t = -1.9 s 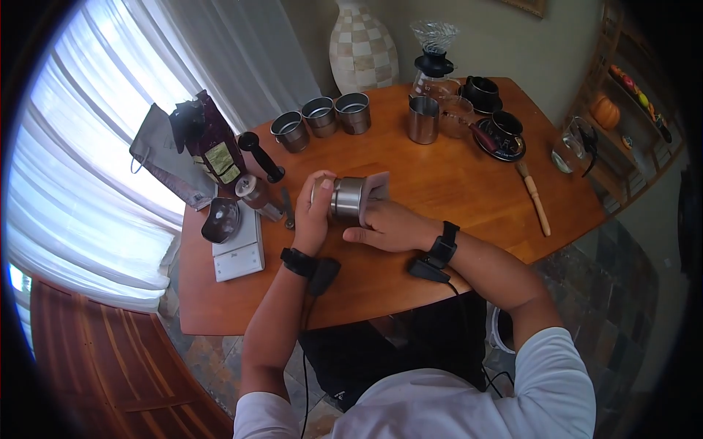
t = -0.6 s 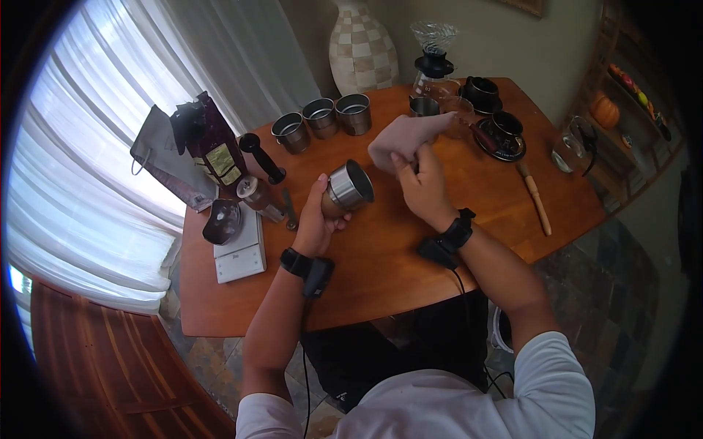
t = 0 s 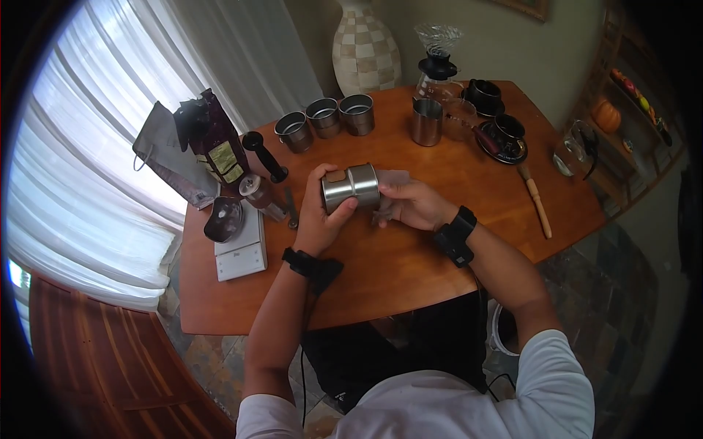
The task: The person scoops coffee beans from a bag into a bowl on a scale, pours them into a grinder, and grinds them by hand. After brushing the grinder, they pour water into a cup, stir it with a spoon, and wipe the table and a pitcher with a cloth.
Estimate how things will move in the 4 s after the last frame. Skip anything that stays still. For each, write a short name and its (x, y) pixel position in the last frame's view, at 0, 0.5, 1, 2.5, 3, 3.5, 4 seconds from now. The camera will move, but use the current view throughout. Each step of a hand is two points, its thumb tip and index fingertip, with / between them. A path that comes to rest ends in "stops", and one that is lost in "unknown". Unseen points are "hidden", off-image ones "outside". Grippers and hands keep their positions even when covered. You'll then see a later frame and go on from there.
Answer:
grey-pink cloth: (391, 191) (379, 185) (391, 188) (397, 188) (376, 179) (394, 193) (397, 188)
left hand: (349, 191)/(336, 169) (328, 179)/(342, 183) (358, 203)/(337, 168) (353, 190)/(339, 166) (325, 174)/(349, 182) (354, 195)/(335, 165) (343, 184)/(340, 169)
right hand: (379, 190)/(362, 185) (376, 210)/(361, 204) (384, 185)/(367, 185) (377, 194)/(355, 189) (355, 222)/(349, 205) (362, 210)/(343, 194) (363, 205)/(350, 195)

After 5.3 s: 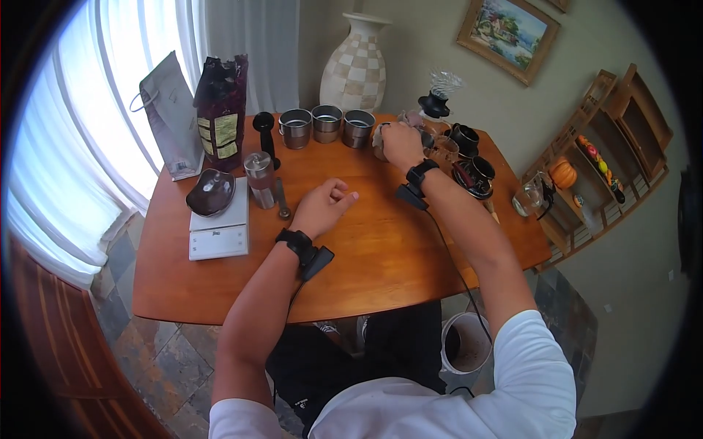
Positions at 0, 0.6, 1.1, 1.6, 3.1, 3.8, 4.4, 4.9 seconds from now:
stainless steel cup: (357, 128) (352, 124) (347, 144) (336, 180) (342, 190) (351, 190) (343, 191) (364, 185)
grey-pink cloth: (409, 119) (380, 106) (382, 120) (394, 173) (381, 197) (388, 200) (386, 184) (405, 191)
left hand: (356, 195)/(344, 192) (354, 195)/(342, 193) (339, 178)/(326, 170) (328, 164)/(333, 173) (340, 172)/(340, 176) (357, 183)/(347, 165) (340, 168)/(347, 171) (373, 199)/(355, 159)
right hand: (387, 138)/(387, 137) (360, 123)/(360, 124) (360, 142)/(362, 141) (391, 170)/(388, 170) (357, 223)/(351, 205) (367, 215)/(355, 198) (363, 227)/(358, 204) (384, 194)/(367, 185)

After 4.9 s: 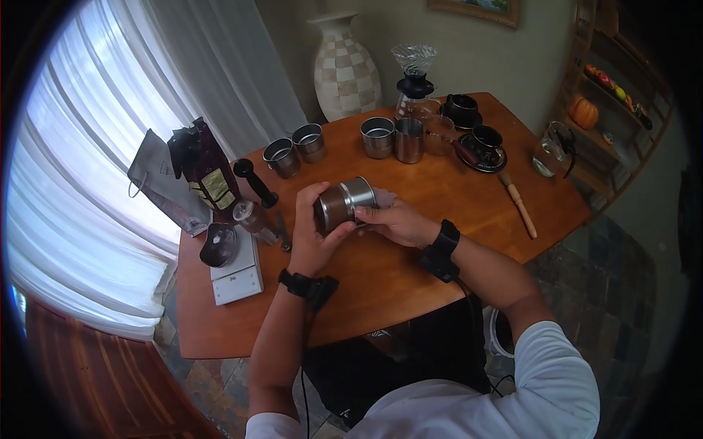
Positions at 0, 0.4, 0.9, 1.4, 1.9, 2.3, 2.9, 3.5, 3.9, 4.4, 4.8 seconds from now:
stainless steel cup: (345, 204) (339, 205) (341, 209) (345, 205) (340, 207) (342, 210) (344, 213) (340, 208) (332, 207) (327, 206) (334, 203)
grey-pink cloth: (383, 201) (375, 199) (374, 203) (384, 206) (374, 212) (368, 199) (375, 207) (374, 207) (371, 209) (366, 189) (380, 193)
left hand: (350, 220)/(322, 183) (337, 207)/(323, 186) (335, 207)/(326, 188) (341, 213)/(324, 183) (333, 209)/(324, 183) (321, 204)/(328, 188) (336, 209)/(329, 190) (333, 207)/(324, 187) (318, 202)/(319, 189) (301, 196)/(320, 194) (324, 205)/(313, 185)
right hand: (358, 213)/(344, 206) (349, 233)/(340, 213) (348, 252)/(339, 219) (363, 212)/(339, 202) (352, 229)/(340, 214) (347, 238)/(340, 217) (349, 256)/(339, 223) (350, 243)/(337, 214) (350, 223)/(339, 207) (353, 234)/(344, 206) (371, 204)/(355, 193)

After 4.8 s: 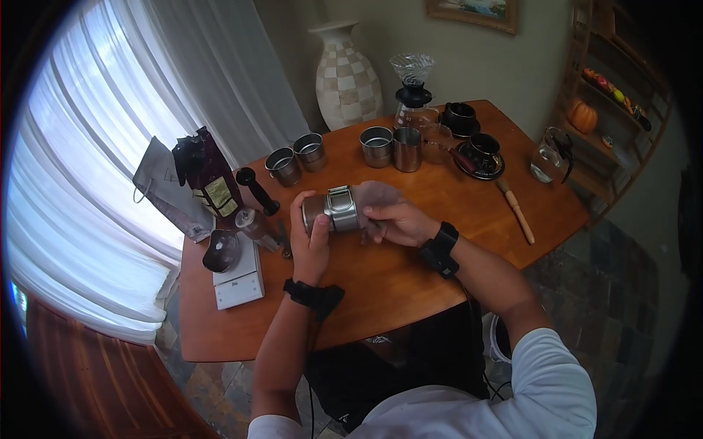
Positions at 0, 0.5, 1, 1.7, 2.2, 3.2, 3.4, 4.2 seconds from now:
stainless steel cup: (332, 211) (344, 226) (322, 202) (334, 165) (336, 151) (343, 149) stops
stainless steel cup: (310, 151) (310, 151) (310, 151) (310, 151) (310, 151) (328, 203) (326, 209) (338, 228)
grey-pink cloth: (377, 201) (346, 199) (374, 210) (350, 190) (343, 175) (339, 237) (358, 191) (346, 221)
left hand: (323, 213)/(312, 194) (342, 222)/(328, 203) (293, 204)/(316, 195) (318, 207)/(314, 202) (317, 207)/(313, 202) (286, 204)/(314, 202) (284, 204)/(316, 204) (306, 205)/(324, 219)
right hand: (368, 211)/(353, 202) (354, 216)/(345, 208) (363, 201)/(361, 185) (338, 173)/(341, 171) (331, 152)/(337, 145) (328, 208)/(329, 203) (360, 166)/(356, 164) (349, 233)/(341, 226)

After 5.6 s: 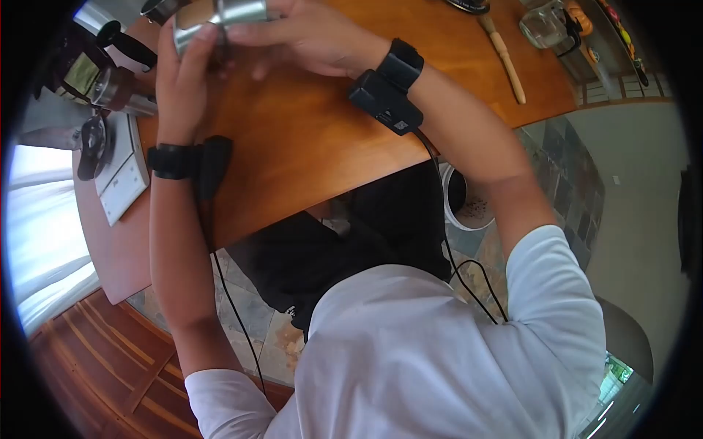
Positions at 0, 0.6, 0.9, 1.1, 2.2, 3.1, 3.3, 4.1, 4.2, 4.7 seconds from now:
stainless steel cup: (220, 19) hidden hidden hidden (202, 45) (202, 32) (226, 25) outside stops
grey-pink cloth: hidden hidden hidden hidden outside (284, 69) (264, 74) (216, 10) (197, 16) (177, 31)
left hand: (196, 36)/(197, 17) (174, 30)/(203, 19) (179, 27)/(226, 35) (193, 18)/(212, 16) (139, 38)/(189, 22) (148, 36)/(166, 28) (171, 31)/(191, 31) (181, 33)/(171, 38) (170, 36)/(170, 39) (155, 44)/(175, 41)
right hand: (232, 35)/(217, 39) (231, 68)/(205, 47) (252, 56)/(232, 48) (224, 55)/(218, 42) outside (237, 33)/(231, 21) (229, 37)/(235, 30) outside outside (163, 27)/(171, 15)

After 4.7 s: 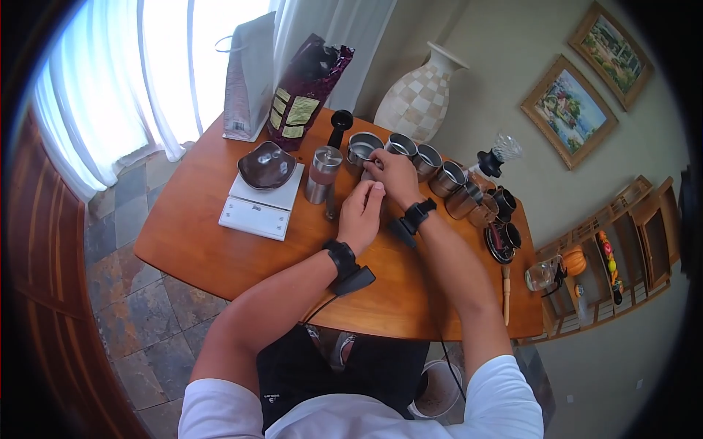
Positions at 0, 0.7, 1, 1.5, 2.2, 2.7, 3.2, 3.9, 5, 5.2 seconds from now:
stainless steel cup: (364, 151) (399, 198) (389, 192) (383, 205) (389, 215) (382, 213) (395, 212) (404, 211) (387, 211) (393, 215)
grey-pink cloth: (370, 176) (420, 237) (430, 230) (421, 219) (416, 238) hidden hidden (434, 233) hidden hidden
left hand: (379, 185)/(379, 191) (400, 203)/(391, 189) (392, 195)/(391, 187) (388, 194)/(394, 190) (407, 210)/(406, 194) (395, 189)/(397, 204) (413, 213)/(410, 192) (418, 218)/(415, 187) (404, 210)/(399, 200) (411, 221)/(405, 195)
right hand: (368, 165)/(374, 161) (434, 207)/(426, 209) (447, 204)/(438, 204) (413, 237)/(410, 219) (403, 245)/(396, 230) (410, 238)/(408, 227) (413, 226)/(407, 223) (436, 223)/(424, 223) (405, 236)/(410, 227) (415, 234)/(408, 230)

